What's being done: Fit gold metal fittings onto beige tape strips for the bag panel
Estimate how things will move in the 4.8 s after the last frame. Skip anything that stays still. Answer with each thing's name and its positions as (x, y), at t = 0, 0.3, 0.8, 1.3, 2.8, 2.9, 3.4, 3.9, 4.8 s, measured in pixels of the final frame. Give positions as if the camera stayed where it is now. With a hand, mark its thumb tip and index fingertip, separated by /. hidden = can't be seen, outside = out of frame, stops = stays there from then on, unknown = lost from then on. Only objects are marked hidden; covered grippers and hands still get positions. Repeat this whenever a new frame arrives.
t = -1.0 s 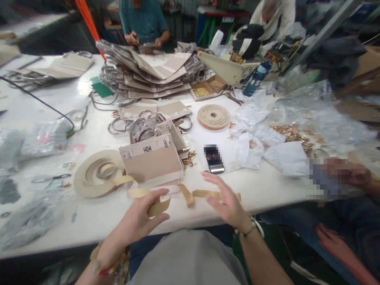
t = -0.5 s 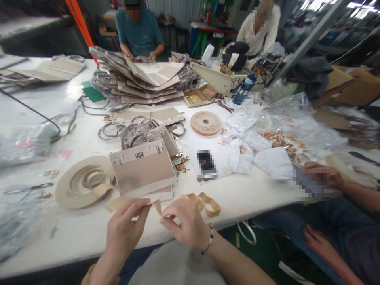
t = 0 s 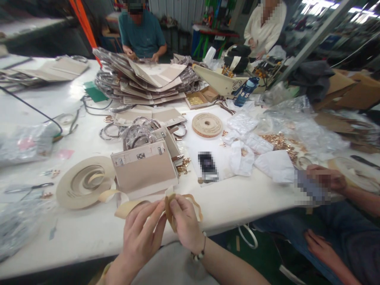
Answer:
beige tape strip: (170, 207) (176, 204) (162, 199) (156, 204) (152, 212) (151, 213) (149, 205) (150, 208) (151, 205)
left hand: (160, 211)/(164, 201) (138, 214)/(132, 212) (136, 197)/(137, 192) (122, 198)/(119, 187) (141, 201)/(142, 199) (141, 200)/(143, 200) (144, 210)/(148, 204) (145, 207)/(149, 206) (118, 158)/(118, 159)
right hand: (171, 199)/(161, 202) (182, 195)/(174, 200) (183, 196)/(177, 197) (166, 212)/(165, 200) (152, 217)/(147, 208) (148, 221)/(143, 216) (150, 207)/(148, 207) (151, 204)/(148, 208) (160, 199)/(158, 200)

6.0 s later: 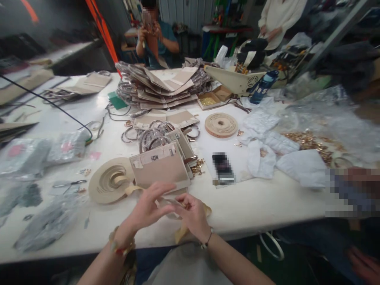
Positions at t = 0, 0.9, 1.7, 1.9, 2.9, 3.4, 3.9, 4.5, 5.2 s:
beige tape strip: (175, 205) (181, 208) (179, 211) (178, 209) (182, 203) (182, 204) (190, 206) (185, 208) (185, 207)
beige bag panel with handle: (160, 169) (160, 169) (165, 168) (164, 169) (163, 170) (163, 170) (163, 170) (163, 170) (169, 166)
left hand: (170, 199)/(172, 186) (171, 194)/(176, 195) (155, 156)/(152, 146) (155, 154)/(153, 150) (176, 200)/(180, 196) (179, 201)/(181, 203) (165, 159)/(162, 158) (171, 153)/(167, 147) (168, 144)/(165, 141)
right hand: (172, 205)/(178, 208) (181, 193)/(180, 197) (182, 199)/(180, 192) (180, 200)/(178, 200) (178, 203)/(185, 208) (180, 201)/(181, 207) (193, 192)/(193, 198) (190, 199)/(190, 203) (192, 202)/(190, 203)

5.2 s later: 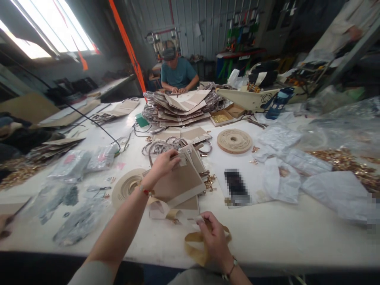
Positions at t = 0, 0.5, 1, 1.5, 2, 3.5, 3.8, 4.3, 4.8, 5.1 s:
beige tape strip: (193, 224) (198, 221) (193, 216) (184, 211) (183, 214) (182, 217) (184, 217) (182, 213) (184, 219) (185, 215)
beige bag panel with handle: (178, 179) (167, 120) (166, 134) stops
left hand: (179, 158)/(177, 156) (152, 117)/(154, 119) (188, 208)/(190, 198) (173, 206)/(173, 205) (179, 213)/(180, 210) (158, 178)/(151, 174) (158, 183)/(152, 172) (180, 217)/(185, 208) (179, 214)/(179, 216) (176, 211)/(180, 212)
right hand: (200, 219)/(198, 220) (205, 216)/(201, 206) (191, 213)/(193, 217) (193, 214)/(195, 210) (184, 214)/(180, 214) (185, 220)/(184, 224) (189, 219)/(186, 215) (183, 220)/(184, 198) (187, 221)/(182, 207) (186, 231)/(183, 208)

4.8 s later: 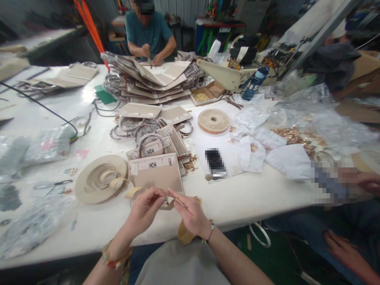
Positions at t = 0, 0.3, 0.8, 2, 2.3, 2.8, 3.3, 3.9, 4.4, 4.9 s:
beige tape strip: (169, 201) (170, 197) (171, 196) (174, 200) (171, 205) (170, 201) (172, 207) (174, 207) stops
left hand: (163, 197)/(164, 198) (160, 195)/(164, 195) (162, 193)/(168, 188) (165, 200)/(172, 199) (169, 201)/(172, 202) (149, 164)/(150, 165) (153, 162)/(155, 159) (154, 183)/(156, 168) (178, 200)/(181, 202) (177, 200)/(179, 200)
right hand: (173, 202)/(166, 190) (172, 211)/(167, 191) (170, 202)/(168, 188) (173, 201)/(171, 199) (172, 197)/(169, 201) (179, 192)/(175, 190) (177, 197)/(176, 184) (178, 195)/(177, 195) (174, 203)/(181, 205) (179, 200)/(176, 201)

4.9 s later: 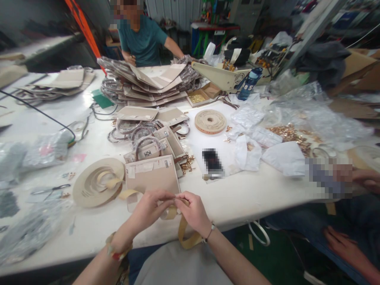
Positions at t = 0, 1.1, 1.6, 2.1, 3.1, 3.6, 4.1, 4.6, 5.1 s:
beige tape strip: (173, 209) (176, 208) (176, 209) (174, 208) (178, 215) (173, 211) (165, 204) (172, 200) (169, 193)
beige bag panel with handle: (151, 178) (151, 178) (151, 178) (151, 178) hidden (128, 110) stops
left hand: (173, 201)/(176, 200) (162, 163)/(159, 161) (164, 165)/(164, 161) (174, 175)/(170, 160) unknown
right hand: (176, 200)/(173, 201) (179, 196)/(178, 201) (179, 197)/(178, 201) (179, 197)/(177, 201) (182, 204)/(179, 202) (176, 200)/(178, 206) (171, 201)/(171, 208) (161, 204)/(162, 187) (174, 195)/(168, 192)

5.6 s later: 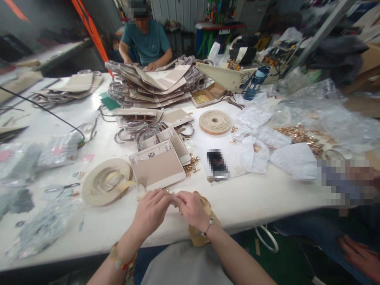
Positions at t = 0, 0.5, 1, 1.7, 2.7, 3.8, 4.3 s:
left hand: (170, 201)/(175, 200) (135, 161)/(133, 161) (131, 160)/(124, 158) unknown
right hand: (173, 197)/(171, 204) (181, 194)/(176, 193) (179, 197)/(178, 199) (178, 197)/(179, 201) (174, 203)/(178, 202) (177, 198)/(180, 198) (179, 194)/(176, 197)

